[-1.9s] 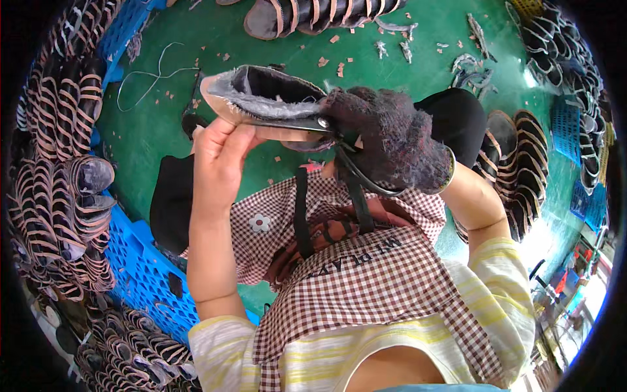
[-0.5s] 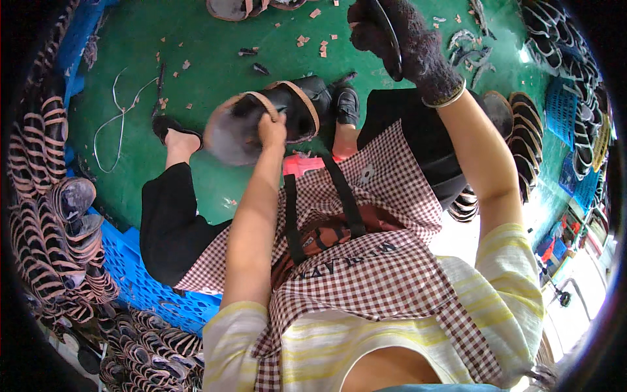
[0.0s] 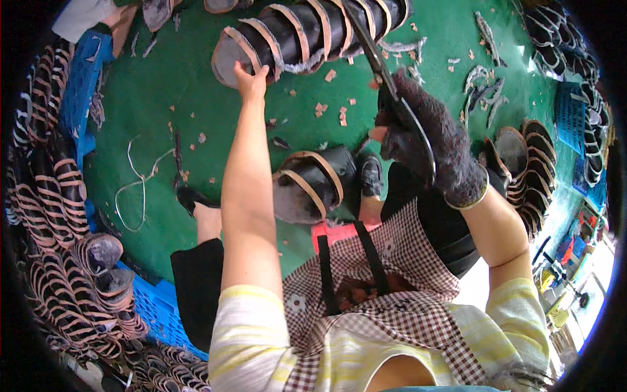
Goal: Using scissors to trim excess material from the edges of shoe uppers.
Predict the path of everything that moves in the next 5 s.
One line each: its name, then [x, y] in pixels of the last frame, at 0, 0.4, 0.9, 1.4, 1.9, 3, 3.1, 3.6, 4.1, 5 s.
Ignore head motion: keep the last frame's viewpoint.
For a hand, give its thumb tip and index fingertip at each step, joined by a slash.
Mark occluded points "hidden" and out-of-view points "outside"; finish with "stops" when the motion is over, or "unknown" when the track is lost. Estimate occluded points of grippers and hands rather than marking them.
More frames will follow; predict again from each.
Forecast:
large black-handled scissors: [390, 86] [368, 120] [428, 233] [499, 175] [503, 200] [474, 249] [480, 248] [492, 246] [476, 295] [474, 333]
black fur-lined shoe upper: [240, 57] [262, 159] outside [468, 381] outside [374, 378] [374, 381] outside outside outside
left hand: [270, 66]/[259, 62] [244, 139]/[237, 112] [365, 251]/[362, 233] [424, 218]/[424, 216] [357, 244]/[369, 239] [209, 286]/[226, 265] [211, 292]/[227, 273] [232, 312]/[250, 288] [240, 334]/[262, 319] [216, 315]/[229, 292]
right hand: [388, 131]/[384, 84] [381, 146]/[378, 109] [424, 239]/[449, 245] [482, 197]/[500, 163] [474, 237]/[486, 180] [457, 261]/[499, 235] [477, 243]/[522, 242] [493, 244]/[528, 248] [493, 280]/[513, 302] [498, 324]/[505, 344]

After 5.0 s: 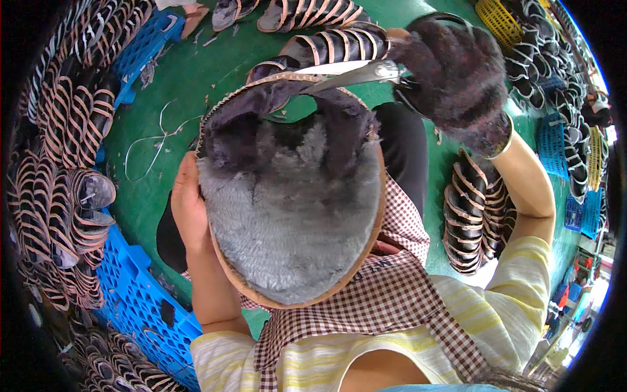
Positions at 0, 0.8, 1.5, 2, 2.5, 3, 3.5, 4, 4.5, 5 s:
large black-handled scissors: [386, 71] [344, 91] [333, 105] [295, 86] [345, 62] [335, 147] [324, 152] [322, 162] [321, 166] [320, 156]
black fur-lined shoe upper: [291, 188] [279, 207] [282, 206] [285, 175] [291, 111] [259, 136] [261, 137] [273, 136] [270, 147] [268, 132]
left hand: [190, 160]/[212, 143] [232, 132]/[246, 129] [279, 103]/[277, 122] [268, 87]/[265, 98] [240, 138]/[246, 121] [224, 152]/[227, 121] [254, 153]/[267, 135] [259, 142]/[276, 150] [218, 126]/[244, 119] [259, 151]/[269, 146]
right hand: [402, 65]/[389, 36] [358, 77]/[327, 57] [356, 91]/[329, 80] [318, 101]/[304, 60] [341, 64]/[339, 49] [349, 175]/[342, 126] [330, 188]/[328, 129] [322, 195]/[327, 149] [326, 194]/[329, 156] [326, 187]/[325, 149]

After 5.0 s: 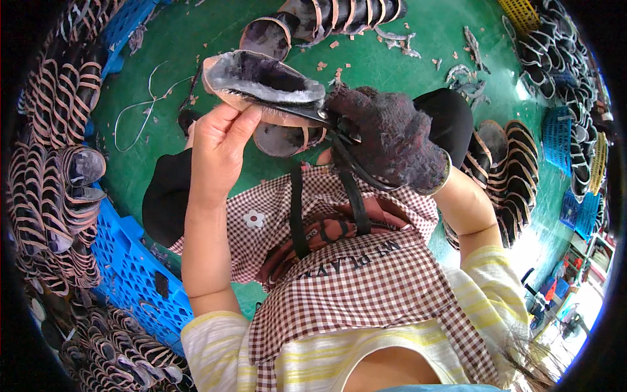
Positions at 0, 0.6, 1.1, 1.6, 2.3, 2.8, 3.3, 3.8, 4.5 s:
large black-handled scissors: [325, 118] [368, 76] [381, 46] [390, 38] [386, 33] [378, 20] [353, 25] [344, 49] [385, 118]
black fur-lined shoe upper: [265, 86] [282, 75] [312, 70] [304, 60] [221, 93] [279, 143] stops
black fur-lined shoe upper: [267, 37] [267, 37] [267, 37] [267, 37] [267, 37] [267, 37] outside [321, 35] [404, 107]
left hand: [253, 110]/[265, 104] [305, 138]/[304, 127] [255, 104]/[267, 109] [252, 95]/[260, 89] [240, 80]/[232, 64] [279, 87]/[263, 82] [274, 75]/[272, 73] [240, 147]/[263, 120] [278, 53]/[296, 47]
right hand: [332, 154]/[332, 110] [336, 107]/[336, 84] [348, 99]/[351, 73] [374, 71]/[358, 49] [375, 34]/[371, 25] [367, 35]/[366, 15] [353, 44]/[353, 23] [356, 65]/[352, 32] [394, 116]/[400, 84]

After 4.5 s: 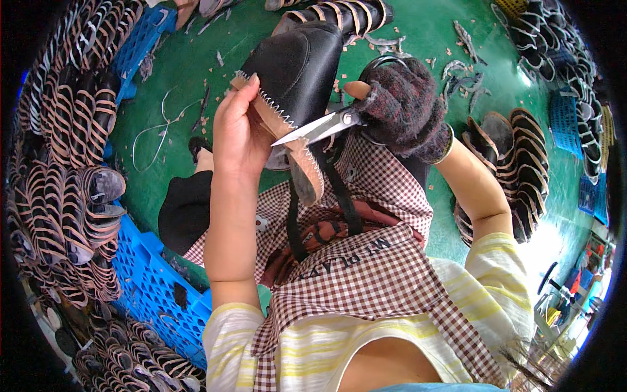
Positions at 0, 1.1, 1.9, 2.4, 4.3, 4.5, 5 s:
large black-handled scissors: [348, 118] [425, 65] [380, 59] [365, 64] [373, 57] [350, 42] [326, 46]
black fur-lined shoe upper: [292, 98] [367, 113] [278, 105] [269, 97] [274, 129] [276, 138] [276, 168]
left hand: [247, 76]/[265, 68] [311, 110]/[307, 109] [189, 105]/[210, 91] [183, 118]/[199, 110] [192, 119]/[211, 112] [186, 122]/[202, 129] [194, 128]/[204, 145]
right hand: [361, 115]/[351, 83] [415, 89]/[409, 63] [373, 108]/[369, 70] [358, 114]/[352, 65] [371, 86]/[374, 43] [371, 55]/[360, 13] [359, 50]/[327, 11]

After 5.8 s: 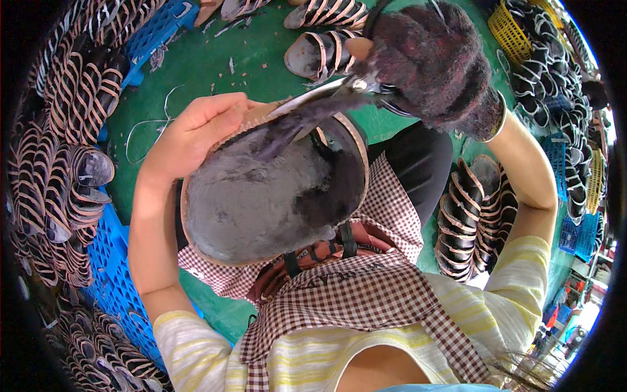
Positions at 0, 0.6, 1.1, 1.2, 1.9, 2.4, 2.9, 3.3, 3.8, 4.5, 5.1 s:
large black-handled scissors: [359, 85] [328, 101] [326, 58] [350, 58] [349, 121] [340, 103] [299, 191] [314, 184] [358, 107] [322, 154] [325, 156]
black fur-lined shoe upper: [274, 184] [276, 186] [281, 121] [292, 95] [256, 105] [255, 109] [273, 130] [287, 123] [258, 102] [272, 130] [279, 133]
left hand: [244, 111]/[253, 121] [271, 91]/[276, 104] [218, 50]/[238, 61] [198, 85]/[218, 88] [186, 124]/[200, 99] [201, 129]/[211, 106] [218, 132]/[220, 134] [230, 127]/[236, 135] [238, 127]/[238, 104] [230, 152]/[235, 130] [258, 152]/[266, 141]
right hand: [377, 65]/[348, 32] [350, 77]/[327, 61] [322, 67]/[315, 39] [339, 52]/[338, 38] [361, 127]/[352, 94] [344, 129]/[338, 96] [321, 181]/[310, 175] [337, 170]/[325, 166] [331, 137]/[337, 112] [330, 178]/[325, 134] [330, 175]/[333, 144]

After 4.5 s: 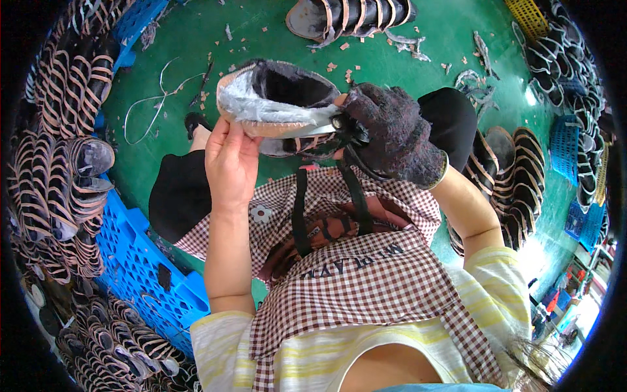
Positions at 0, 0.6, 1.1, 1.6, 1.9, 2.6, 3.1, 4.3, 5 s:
large black-handled scissors: [338, 122] [342, 125] [358, 99] [370, 65] [326, 114] outside [379, 8] [371, 39] [406, 60]
black fur-lined shoe upper: [279, 98] [288, 101] [293, 93] [307, 74] [271, 65] [263, 125] [277, 128] hidden hidden
black fur-lined shoe upper: [311, 18] [311, 18] [311, 18] [311, 18] [311, 18] [311, 18] outside [282, 79] [335, 122]
nested stack of black shoe uppers: [372, 13] [372, 13] [372, 13] [372, 13] [372, 13] [362, 1] [356, 19] [341, 22] [341, 22]
left hand: [230, 125]/[235, 99] [263, 124]/[272, 109] [292, 142]/[300, 131] [243, 109]/[244, 107] [236, 56]/[255, 56] [263, 129]/[247, 122] [315, 42]/[314, 39] [285, 150]/[285, 135] [298, 184]/[300, 168]
right hand: [347, 149]/[342, 100] [347, 147]/[352, 111] [338, 120]/[336, 107] [345, 104]/[351, 69] [341, 121]/[330, 93] [393, 7]/outside [384, 11]/[386, 7] [376, 69]/[370, 23] [393, 97]/[391, 50]

